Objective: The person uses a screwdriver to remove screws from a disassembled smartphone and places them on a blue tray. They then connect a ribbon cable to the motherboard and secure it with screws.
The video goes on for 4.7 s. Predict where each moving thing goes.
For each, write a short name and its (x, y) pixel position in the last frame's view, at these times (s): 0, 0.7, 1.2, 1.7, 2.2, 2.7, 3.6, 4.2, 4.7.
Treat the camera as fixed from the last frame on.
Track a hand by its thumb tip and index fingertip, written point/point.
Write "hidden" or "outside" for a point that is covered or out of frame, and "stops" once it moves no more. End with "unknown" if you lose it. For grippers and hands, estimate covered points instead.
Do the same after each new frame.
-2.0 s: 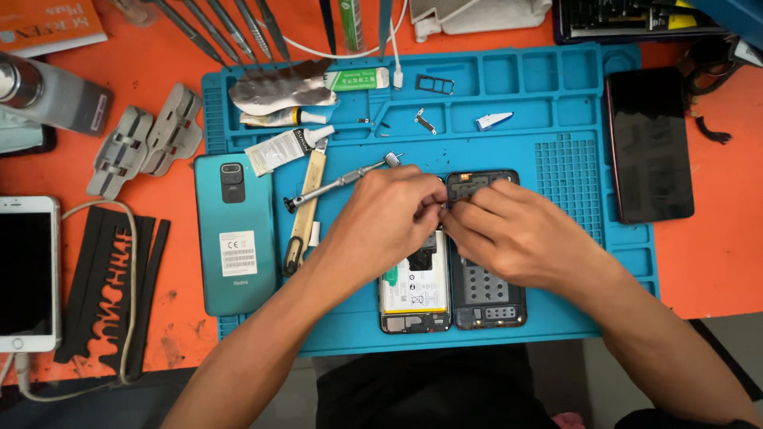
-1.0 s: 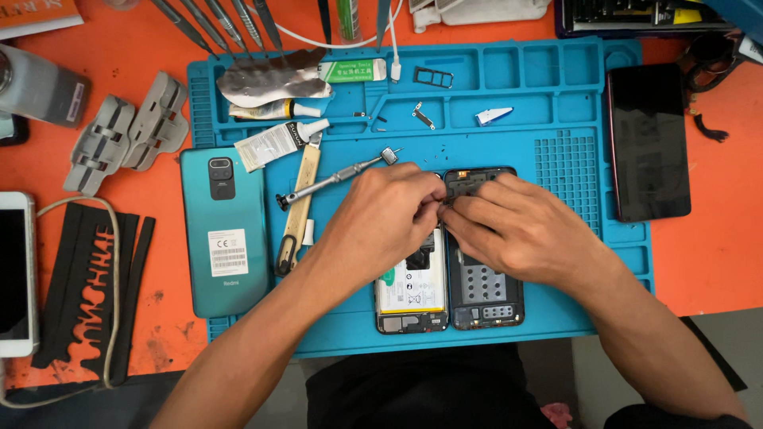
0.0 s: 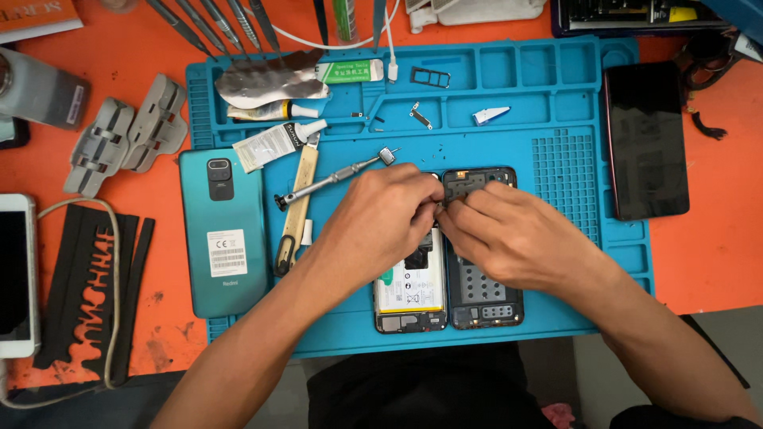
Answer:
left hand: (431, 202)/(434, 204) (408, 240)/(426, 209) (418, 235)/(430, 214) (428, 214)/(432, 204) (435, 210)/(451, 212) (418, 203)/(420, 196) (411, 208)/(412, 206) (411, 213)/(417, 210) (410, 224)/(417, 223)
right hand: (450, 219)/(438, 209) (468, 231)/(449, 208) (474, 209)/(459, 200) (460, 215)/(470, 215) (453, 209)/(446, 215) (450, 201)/(448, 210) (441, 212)/(438, 219) (455, 215)/(445, 218) (454, 219)/(444, 218)

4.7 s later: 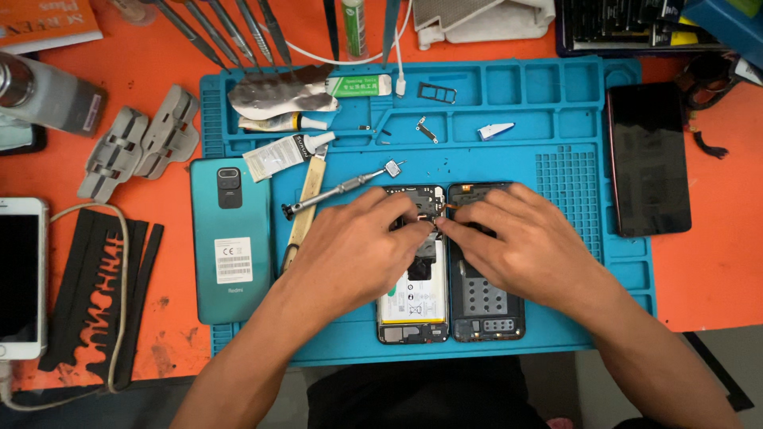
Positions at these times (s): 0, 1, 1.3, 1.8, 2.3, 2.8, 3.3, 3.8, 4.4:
silver precision screwdriver: (337, 189) (337, 189) (337, 189) (337, 189) (337, 189) (337, 189) (337, 189) (337, 189) (380, 179)
small metal cover plate: (392, 168) (392, 168) (392, 168) (392, 168) (392, 168) (392, 168) (392, 168) (392, 168) (438, 167)
left hand: (414, 238)/(421, 236) (413, 234)/(416, 238) (414, 236)/(414, 238) (413, 239)/(416, 234) (414, 238)/(415, 235) (412, 240)/(419, 229) (414, 242)/(419, 231) (357, 209)/(348, 191) (364, 188)/(370, 179)
right hand: (457, 233)/(447, 231) (444, 228)/(443, 230) (443, 225)/(443, 227) (453, 220)/(448, 223) (445, 223)/(444, 229) (452, 233)/(441, 233) (457, 229)/(454, 235) (468, 217)/(462, 220) (480, 196)/(473, 164)

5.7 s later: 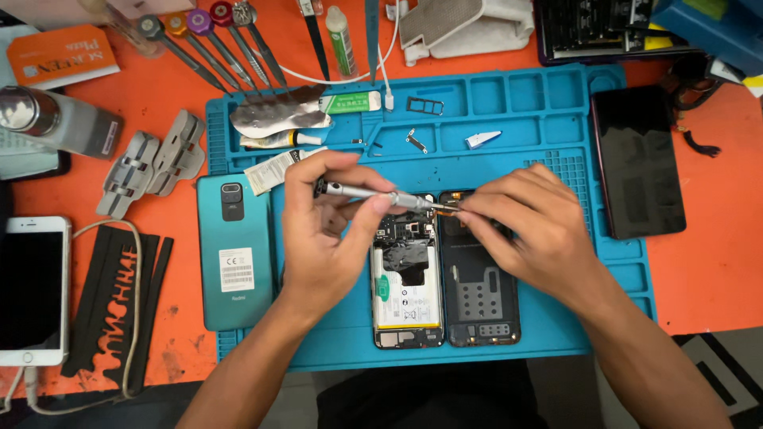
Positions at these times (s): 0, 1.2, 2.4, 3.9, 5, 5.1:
silver precision screwdriver: (384, 197) (356, 182) (365, 189) (374, 199) stops
small metal cover plate: (449, 209) (396, 165) (416, 208) (422, 227) stops
left hand: (382, 198)/(351, 158) (377, 195)/(345, 156) (384, 195)/(344, 169) (393, 208)/(364, 178) stops
right hand: (463, 204)/(460, 211) (449, 285)/(429, 247) (448, 240)/(470, 227) (445, 243)/(436, 209) (445, 258)/(432, 234) (446, 260)/(433, 234)

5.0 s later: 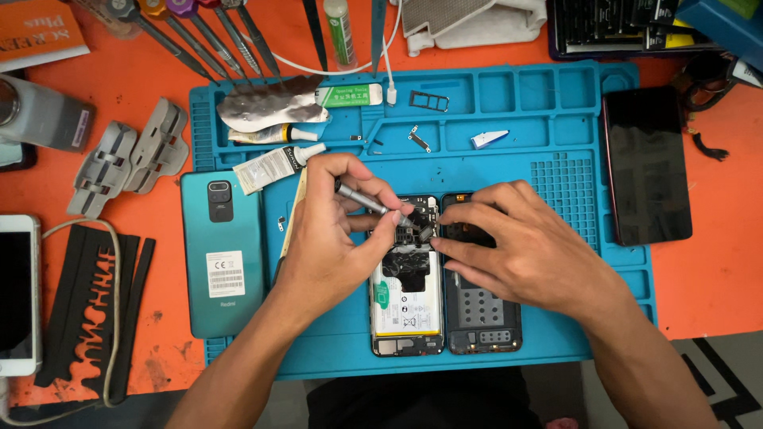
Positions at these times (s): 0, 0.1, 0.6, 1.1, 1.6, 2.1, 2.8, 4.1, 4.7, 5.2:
small metal cover plate: (427, 235) (425, 234) (413, 221) (419, 217) (417, 215) (417, 216) hidden hidden hidden hidden
left hand: (396, 213)/(369, 183) (393, 214)/(366, 183) (403, 214)/(367, 181) (407, 214)/(374, 183) (405, 217)/(374, 186) (406, 217)/(376, 188) (421, 268)/(453, 251) (439, 274)/(466, 259) (417, 269)/(451, 262) (425, 282)/(449, 267)
right hand: (449, 267)/(436, 242) (450, 268)/(437, 241) (450, 278)/(435, 255) (447, 285)/(434, 255) (447, 287)/(433, 257) (448, 286)/(434, 256) (449, 284)/(451, 266) (451, 284)/(455, 269) (447, 285)/(453, 270) (446, 285)/(442, 254)

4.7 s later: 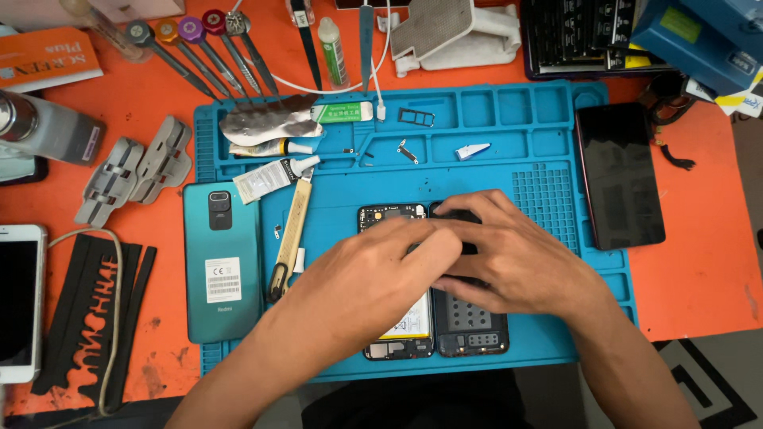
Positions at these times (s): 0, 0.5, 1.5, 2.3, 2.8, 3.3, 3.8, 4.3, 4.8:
silver precision screwdriver: hidden hidden (369, 171) (293, 211) (290, 206) (285, 215) stops
small metal cover plate: hidden hidden (409, 190) (362, 222) (351, 214) (342, 228) stops
left hand: (403, 268)/(433, 259) (410, 279)/(431, 263) (380, 174)/(354, 149) (314, 212)/(264, 193) (308, 207)/(267, 189) (304, 215)/(257, 198) stops
right hand: (433, 284)/(439, 271) (432, 284)/(428, 256) (434, 285)/(421, 262) (434, 256)/(418, 225) (431, 264)/(410, 233) (429, 270)/(409, 241) stops

